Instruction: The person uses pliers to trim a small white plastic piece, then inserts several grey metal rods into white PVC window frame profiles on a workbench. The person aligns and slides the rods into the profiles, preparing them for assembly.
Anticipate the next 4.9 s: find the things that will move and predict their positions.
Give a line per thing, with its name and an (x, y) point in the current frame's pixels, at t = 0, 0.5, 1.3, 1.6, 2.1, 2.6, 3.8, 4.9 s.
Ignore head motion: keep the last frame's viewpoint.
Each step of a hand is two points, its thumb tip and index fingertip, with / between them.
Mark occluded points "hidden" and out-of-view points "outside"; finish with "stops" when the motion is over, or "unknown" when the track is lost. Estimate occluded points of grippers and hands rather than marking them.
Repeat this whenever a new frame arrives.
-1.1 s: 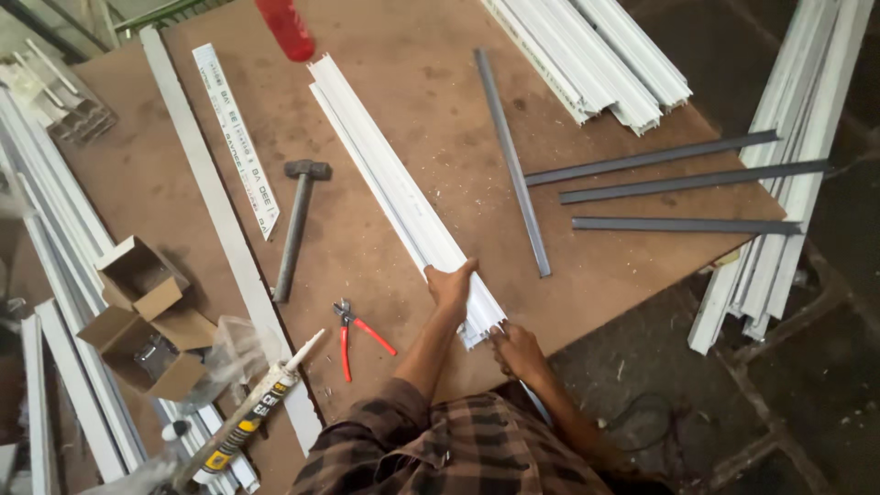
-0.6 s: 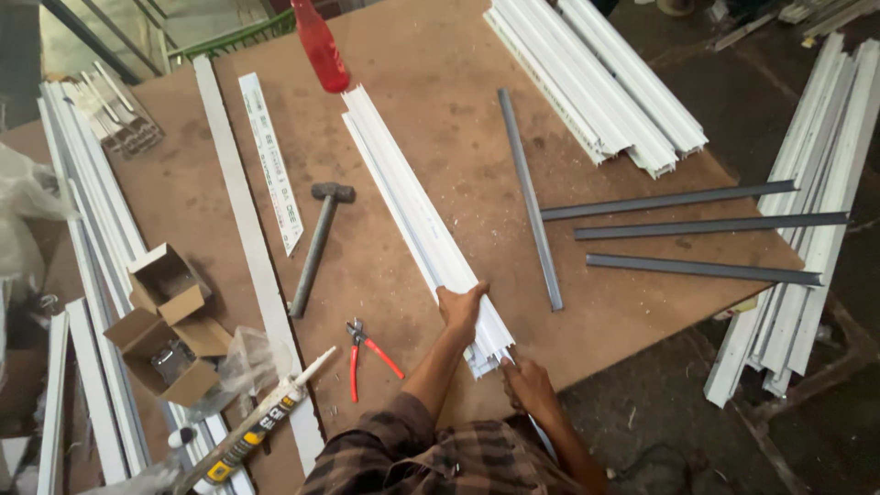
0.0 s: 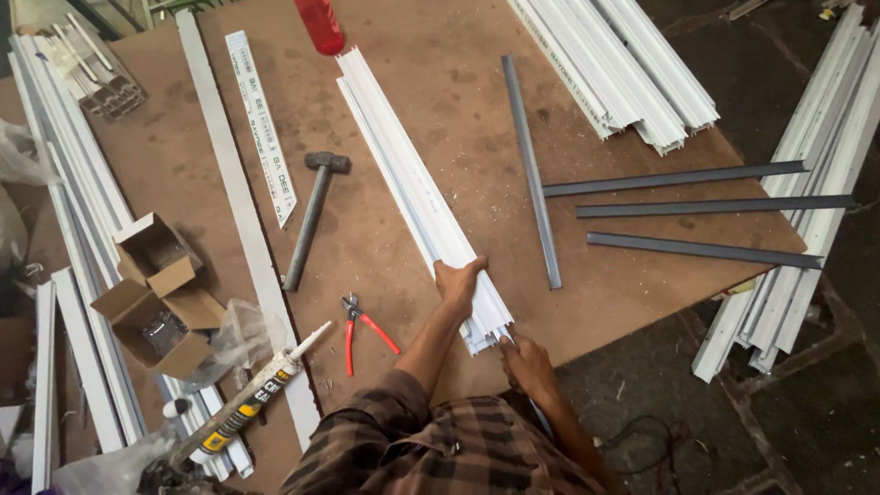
grey metal rod: (539, 410) (611, 427) (561, 293) (536, 282) (540, 306) stops
white PVC frame profile: (424, 193) (414, 184) (416, 185) (424, 198) (418, 195) (420, 200) (411, 216) (422, 229)
left hand: (485, 262)/(451, 264) (472, 249)/(433, 253) (465, 262)/(454, 281) (472, 267)/(458, 284) (470, 276)/(458, 286) (459, 293)/(450, 304) (400, 368)/(389, 373) (500, 427)/(489, 436)
right hand: (503, 337)/(505, 359) (591, 394)/(592, 413) (524, 243)/(537, 240) (506, 253)/(517, 229) (441, 255)/(458, 235) (440, 268)/(469, 219) (479, 346)/(510, 312) (618, 370)/(645, 344)

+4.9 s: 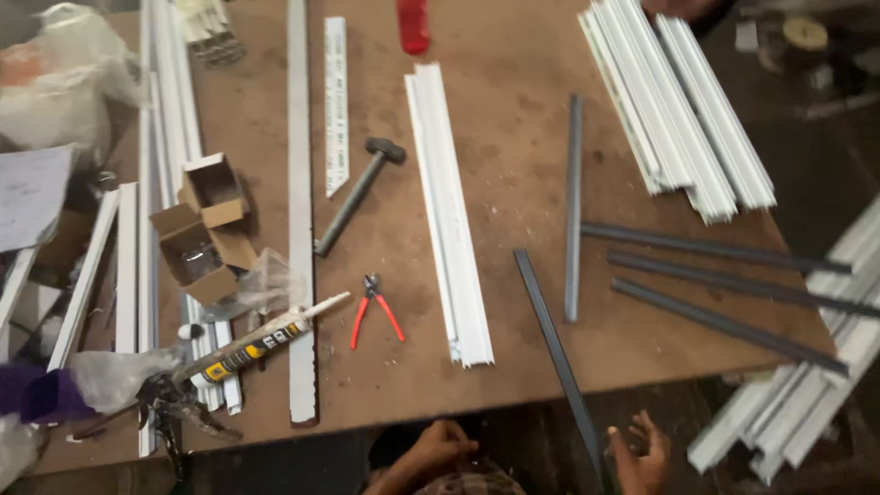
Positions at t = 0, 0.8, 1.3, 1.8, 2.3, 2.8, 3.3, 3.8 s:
left hand: (479, 444)/(466, 449) (441, 469)/(435, 460) (562, 452)/(562, 433) (686, 463)/(709, 416) (809, 403)/(809, 330) (780, 344)/(814, 310) (742, 349)/(769, 312) (763, 333)/(764, 313)
right hand: (611, 421)/(644, 404) outside outside outside outside outside outside outside

